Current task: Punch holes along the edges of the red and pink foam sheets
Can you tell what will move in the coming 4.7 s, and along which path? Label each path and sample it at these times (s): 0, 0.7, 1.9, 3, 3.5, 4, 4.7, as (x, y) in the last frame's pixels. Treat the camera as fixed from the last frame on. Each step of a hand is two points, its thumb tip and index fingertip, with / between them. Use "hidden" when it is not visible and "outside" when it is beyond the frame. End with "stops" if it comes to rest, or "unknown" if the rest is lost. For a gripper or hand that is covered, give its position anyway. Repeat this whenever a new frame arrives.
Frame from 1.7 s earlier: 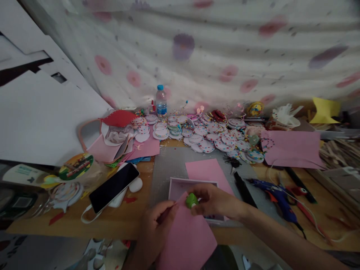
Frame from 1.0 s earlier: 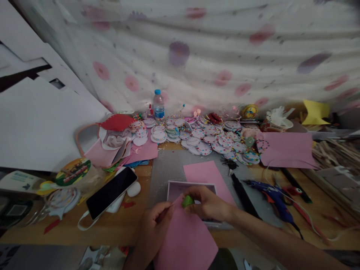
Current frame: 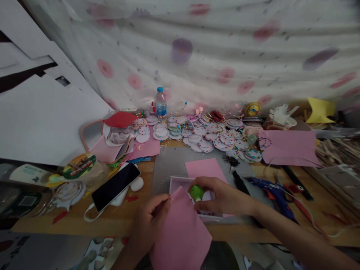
pink foam sheet: (180, 232) (180, 231) (181, 228) (179, 227) (176, 222) stops
left hand: (170, 200)/(172, 201) (171, 202)/(174, 203) (173, 197)/(175, 197) (167, 196)/(170, 195) (168, 193)/(171, 194) (169, 190)/(171, 191) (167, 190)/(169, 191)
right hand: (194, 207)/(191, 197) (195, 208)/(192, 200) (190, 208)/(189, 203) (194, 205)/(190, 197) (192, 190)/(181, 184) (189, 186)/(180, 187) (189, 187)/(182, 186)

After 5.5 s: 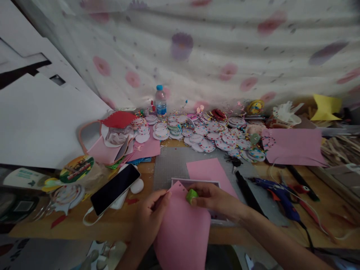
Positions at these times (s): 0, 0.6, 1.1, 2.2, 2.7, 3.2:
pink foam sheet: (182, 227) (185, 232) (184, 232) (181, 229) (175, 227) (176, 226)
green hole punch: (192, 197) (194, 200) (194, 200) (195, 193) (198, 187) (200, 186)
left hand: (170, 194)/(172, 195) (170, 194)/(174, 194) (170, 194)/(173, 192) (167, 195)/(170, 195) (162, 195)/(165, 195) (162, 193)/(164, 193)
right hand: (191, 202)/(186, 197) (193, 210)/(193, 208) (192, 210)/(192, 208) (194, 197)/(193, 199) (198, 181)/(192, 189) (199, 187)/(194, 190)

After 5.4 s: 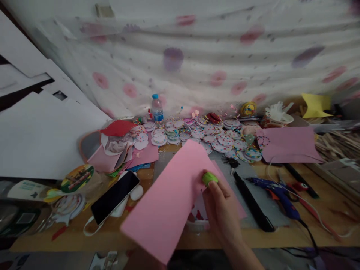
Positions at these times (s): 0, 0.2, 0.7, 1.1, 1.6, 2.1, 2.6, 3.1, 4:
pink foam sheet: (170, 199) (167, 183) (165, 183) (152, 189) (154, 195) (152, 193) (156, 197) (159, 199) (162, 203)
green hole punch: (210, 179) (208, 180) (214, 173) (196, 191) (193, 193) (192, 191) (191, 193) (193, 194) (195, 195)
right hand: (209, 181)/(203, 172) (206, 182)/(202, 173) (216, 176)/(213, 167) (195, 196)/(193, 186) (189, 198)/(188, 189) (188, 196)/(188, 186) (188, 197)/(187, 189) (192, 199)/(188, 189) (195, 197)/(191, 191)

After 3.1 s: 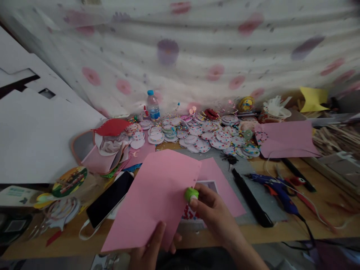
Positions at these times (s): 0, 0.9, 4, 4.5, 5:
pink foam sheet: (156, 201) (160, 204) (160, 185) (173, 186) (172, 203)
green hole punch: (191, 195) (193, 195) (184, 171) (195, 179) (190, 199)
left hand: (167, 222)/(173, 238) (173, 227)/(180, 238) unknown
right hand: (190, 200)/(186, 190) (193, 198)/(190, 191) (183, 174)/(182, 167) (194, 186)/(191, 178) (190, 213)/(183, 199)

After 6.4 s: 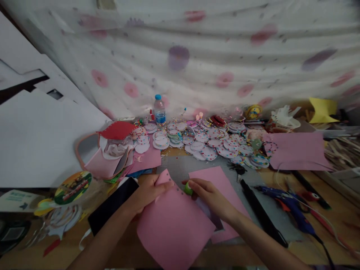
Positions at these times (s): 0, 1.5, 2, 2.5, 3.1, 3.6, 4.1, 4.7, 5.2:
pink foam sheet: (173, 224) (174, 230) (175, 228) (174, 229) (173, 229) (172, 228) (172, 231) (172, 235) (173, 234)
green hole punch: (188, 189) (189, 198) (188, 204) (189, 207) (186, 208) (190, 210) (189, 206) (193, 204) (193, 205)
left hand: (174, 182)/(171, 185) (173, 187)/(172, 192) (175, 189)/(171, 196) (175, 191)/(171, 198) (173, 192)/(169, 199) (171, 189)/(166, 198) unknown
right hand: (188, 181)/(181, 186) (190, 204)/(183, 193) (188, 214)/(183, 204) (188, 221)/(189, 216) (184, 221)/(184, 216) (188, 224)/(188, 218) (188, 212)/(182, 210) (190, 216)/(185, 208) (191, 218)/(185, 206)

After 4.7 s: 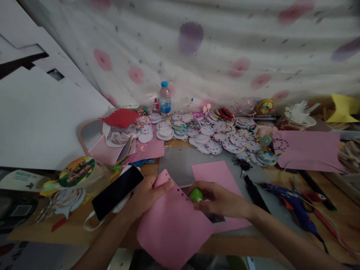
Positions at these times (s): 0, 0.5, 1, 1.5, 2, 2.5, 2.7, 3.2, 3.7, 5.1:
pink foam sheet: (173, 224) (175, 223) (175, 218) (174, 217) (174, 216) (171, 217) (171, 218) (172, 229) (177, 220) (189, 234)
green hole punch: (196, 196) (196, 197) (194, 200) (195, 202) (194, 202) (191, 206) (191, 204) (196, 198) (212, 195) (203, 180)
shallow white box: (200, 203) (200, 203) (200, 203) (200, 203) (200, 203) (200, 203) (200, 203) (200, 203) (188, 193) (185, 193)
left hand: (172, 182)/(168, 189) (174, 182)/(170, 188) (174, 181)/(170, 188) (175, 181)/(170, 188) (175, 181)/(171, 187) (175, 184)/(170, 190) (174, 184)/(171, 190) (161, 185)/(160, 190) (159, 185)/(165, 184) (193, 197)/(195, 205)
right hand: (193, 207)/(187, 199) (193, 209)/(188, 197) (192, 216)/(183, 202) (194, 219)/(194, 211) (191, 218)/(190, 210) (188, 221)/(193, 212) (186, 219)/(192, 212) (194, 206)/(193, 199) (214, 197)/(203, 189) (198, 189)/(200, 183)

